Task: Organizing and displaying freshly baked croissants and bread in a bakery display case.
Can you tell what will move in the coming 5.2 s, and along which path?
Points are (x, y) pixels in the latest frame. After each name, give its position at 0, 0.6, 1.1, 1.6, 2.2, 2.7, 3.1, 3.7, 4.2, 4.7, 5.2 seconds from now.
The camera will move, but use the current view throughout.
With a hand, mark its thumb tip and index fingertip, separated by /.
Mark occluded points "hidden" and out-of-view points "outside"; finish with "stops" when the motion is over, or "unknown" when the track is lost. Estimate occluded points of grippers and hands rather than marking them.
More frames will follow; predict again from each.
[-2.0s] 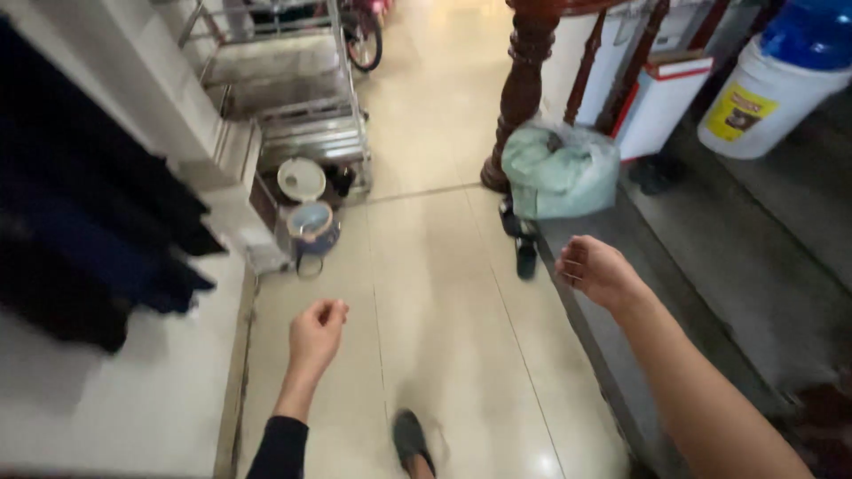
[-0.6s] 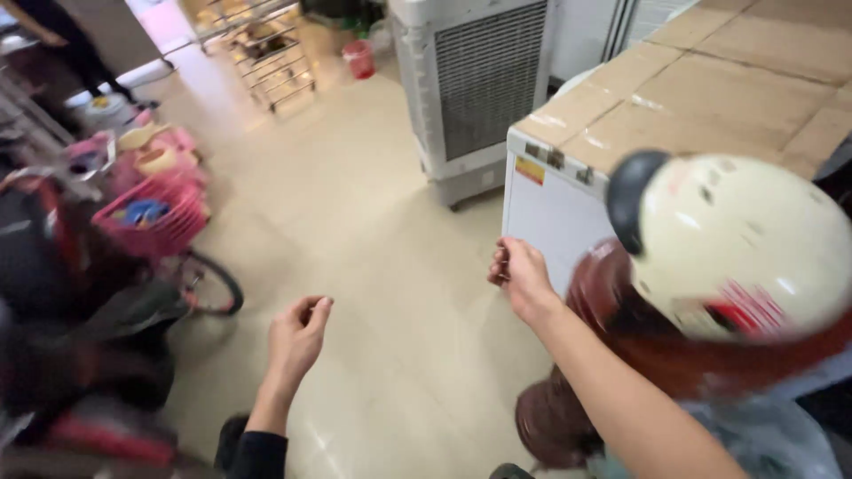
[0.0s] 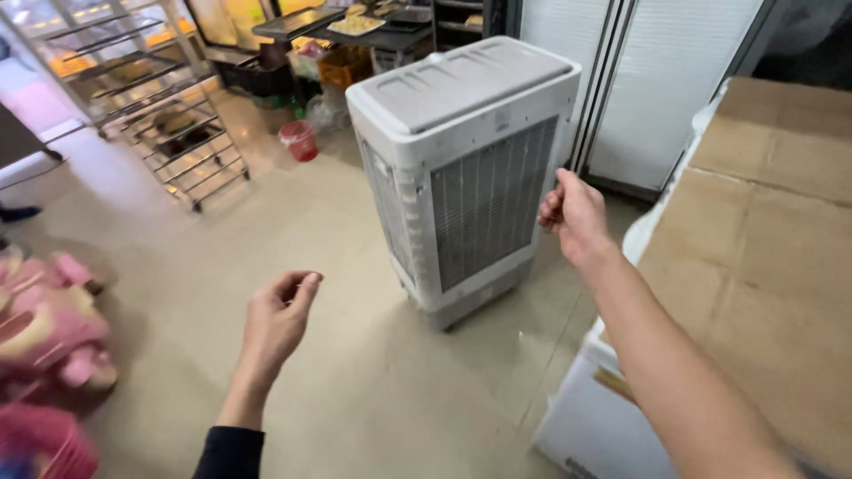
white tray of croissants: (355, 24) (355, 24) (355, 24) (355, 24) (355, 24) (358, 28) (367, 44) (358, 20) outside outside outside
left hand: (314, 277)/(317, 277) (317, 75)/(323, 81) (325, 23)/(330, 27) (316, 9)/(321, 13) (322, 3)/(325, 6) (332, 16)/(334, 21) (339, 26)/(342, 35) (325, 7)/(331, 17) outside outside outside
right hand: (561, 172)/(562, 194) (464, 57)/(464, 66) outside/(410, 3) outside/(386, 5) outside/(382, 5) (384, 31)/(386, 40) (385, 30)/(382, 37) (382, 1)/(377, 13) outside outside outside

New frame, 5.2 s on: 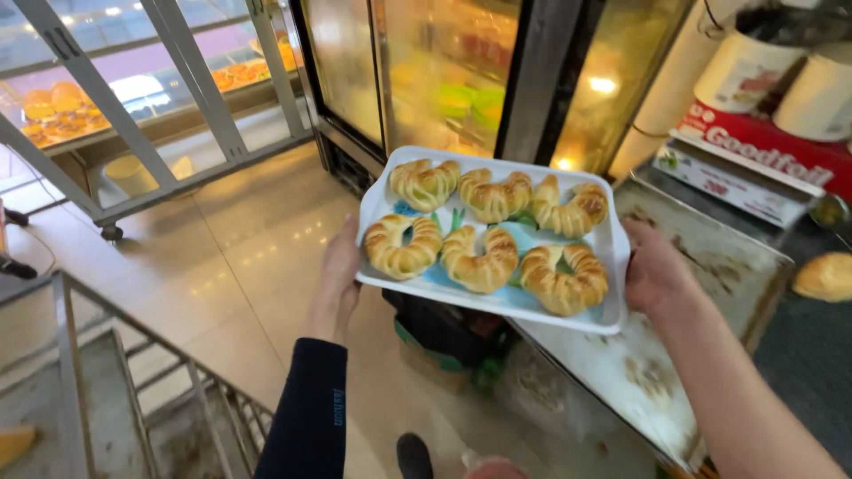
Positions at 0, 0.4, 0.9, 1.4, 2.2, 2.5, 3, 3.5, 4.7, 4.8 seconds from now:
white tray of croissants: (490, 237) (397, 141) (245, 46) (182, 3) outside outside stops
white-framed glass cabinet door: (140, 87) (140, 87) (140, 87) (140, 87) (140, 87) (162, 79) (164, 79) (164, 86) (256, 71) (256, 71)
white-framed glass cabinet door: (60, 120) (60, 120) (60, 120) (60, 120) (60, 120) (60, 120) (60, 120) (60, 120) (28, 109) (23, 107)
left hand: (351, 213)/(376, 220) (274, 108)/(300, 122) (136, 34)/(165, 48) outside/(114, 11) (64, 26)/(60, 33) (78, 47)/(71, 55) (83, 41)/(78, 48) (98, 52)/(92, 60) (67, 26)/(67, 30) (70, 30)/(69, 34)
right hand: (621, 219)/(594, 227) (497, 113)/(476, 123) (315, 18)/(305, 31) outside outside outside outside/(124, 3) outside outside outside

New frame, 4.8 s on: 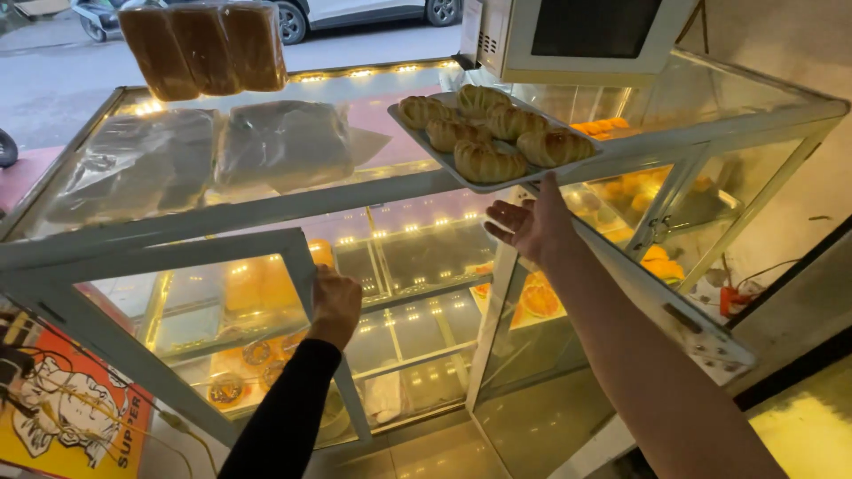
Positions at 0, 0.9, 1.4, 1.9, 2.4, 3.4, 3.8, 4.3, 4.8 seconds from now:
white tray of croissants: (493, 136) (523, 211) (378, 378) (296, 342) (247, 294) (239, 296) (237, 293) (230, 292) (230, 292)
white-framed glass cabinet door: (566, 359) (566, 359) (566, 359) (566, 359) (566, 359) (566, 359) (566, 359) (573, 259) (597, 278)
white-framed glass cabinet door: (220, 353) (208, 462) (87, 453) stops
left hand: (347, 294)/(342, 300) (292, 464)/(278, 465) outside/(283, 474) (193, 395)/(225, 387) (178, 345)/(199, 341) (171, 341)/(188, 344) (170, 342)/(189, 344) (324, 292)/(334, 293) (420, 312)/(420, 307)
right hand: (541, 169)/(518, 188) (667, 241)/(608, 222) (523, 349)/(482, 341) (378, 311)/(355, 319) (330, 279)/(321, 284) (312, 277)/(306, 283) (314, 280)/(309, 285) (483, 185)/(487, 179) (553, 204)/(557, 173)

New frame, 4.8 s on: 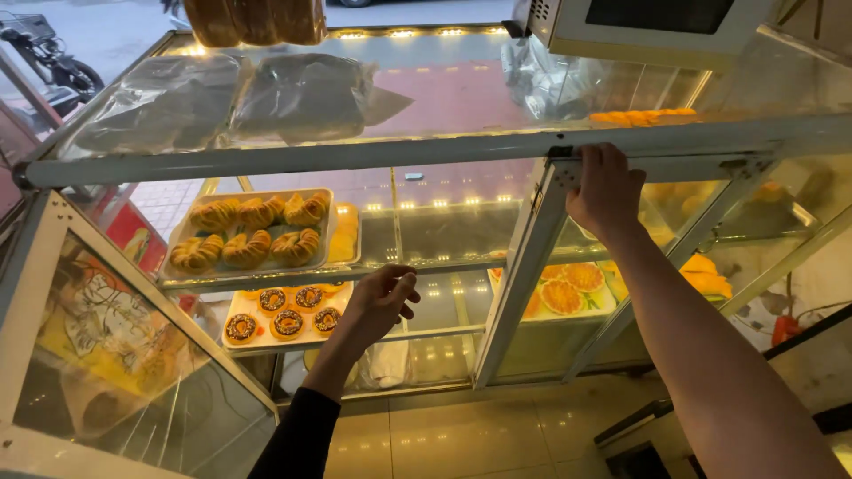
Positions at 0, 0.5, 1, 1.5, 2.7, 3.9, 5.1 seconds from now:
white-framed glass cabinet door: (619, 273) (625, 313) (577, 339) (481, 331) (402, 265) hidden hidden
white-framed glass cabinet door: (120, 353) (120, 353) (197, 375) (228, 344) (222, 278) hidden hidden
left hand: (412, 275)/(416, 272) (440, 296)/(437, 287) (223, 221)/(216, 222) (188, 260)/(170, 272) (280, 174)/(270, 140) outside unknown
right hand: (576, 184)/(586, 151) (573, 219)/(588, 167) (567, 254)/(565, 209) (449, 278)/(466, 258) (359, 181)/(379, 132) outside unknown

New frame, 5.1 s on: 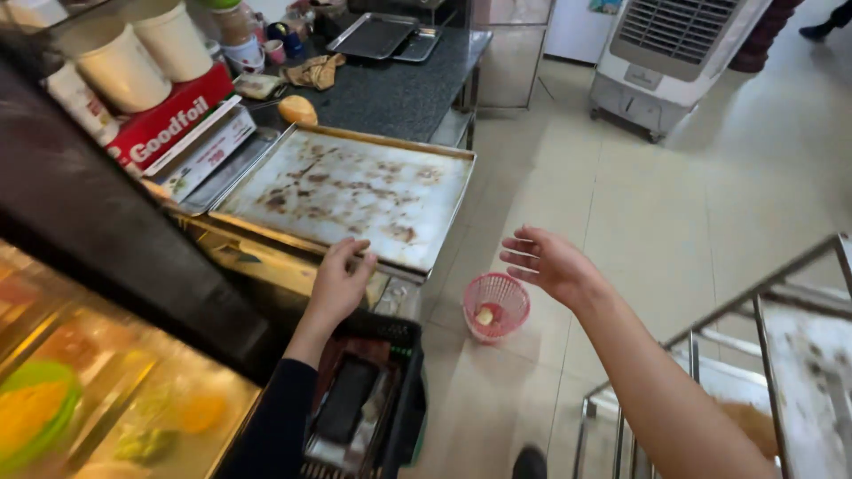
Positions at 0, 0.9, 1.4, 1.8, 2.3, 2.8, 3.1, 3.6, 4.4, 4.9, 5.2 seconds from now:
large baking sheet with two bread loaves: hidden hidden hidden hidden (757, 410) (757, 410) (757, 410) (757, 410) (748, 400) (757, 282) (767, 196)
left hand: (370, 259)/(364, 246) (357, 161)/(349, 164) (367, 153)/(352, 161) (449, 162)/(427, 175) (649, 181)/(645, 200) (757, 199)/(757, 217) (798, 204)/(802, 220) (754, 286)/(760, 303) (721, 360)/(729, 374) (730, 264)/(727, 273) (745, 200)/(744, 208)
right hand: (524, 231)/(514, 239) (431, 100)/(427, 115) (377, 101)/(376, 107) (410, 134)/(409, 146) (579, 184)/(582, 184) (679, 164)/(676, 178) (690, 172)/(687, 187) (705, 228)/(696, 243) (681, 278)/(672, 289) (693, 222)/(685, 234) (690, 162)/(682, 174)

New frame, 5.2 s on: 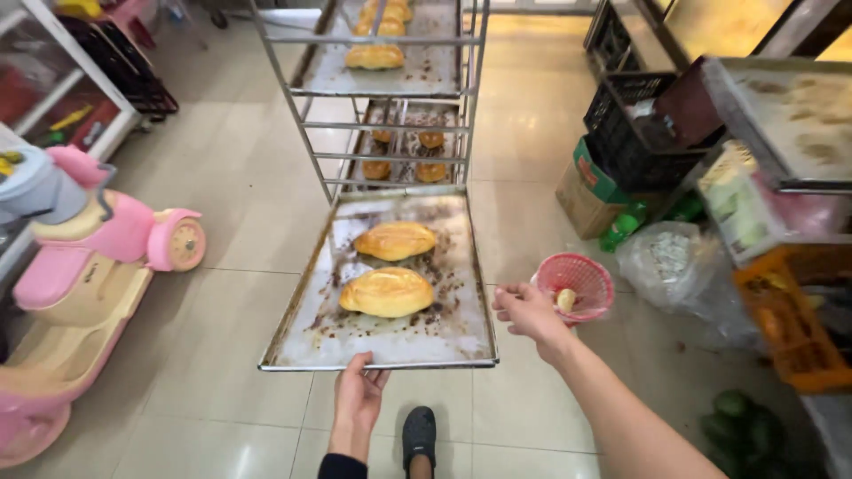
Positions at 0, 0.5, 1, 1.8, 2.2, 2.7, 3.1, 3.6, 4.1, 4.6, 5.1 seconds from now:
large baking sheet with two bread loaves: (389, 273) (487, 271) (714, 150) (793, 134) (780, 165) (762, 151) stops
left hand: (368, 355)/(368, 349) (403, 364)/(407, 344) (687, 153)/(682, 148) (768, 72)/(764, 77) (754, 98)/(728, 121) outside outside outside outside outside outside
right hand: (498, 293)/(496, 294) (674, 326)/(654, 339) outside outside outside outside outside outside outside outside outside

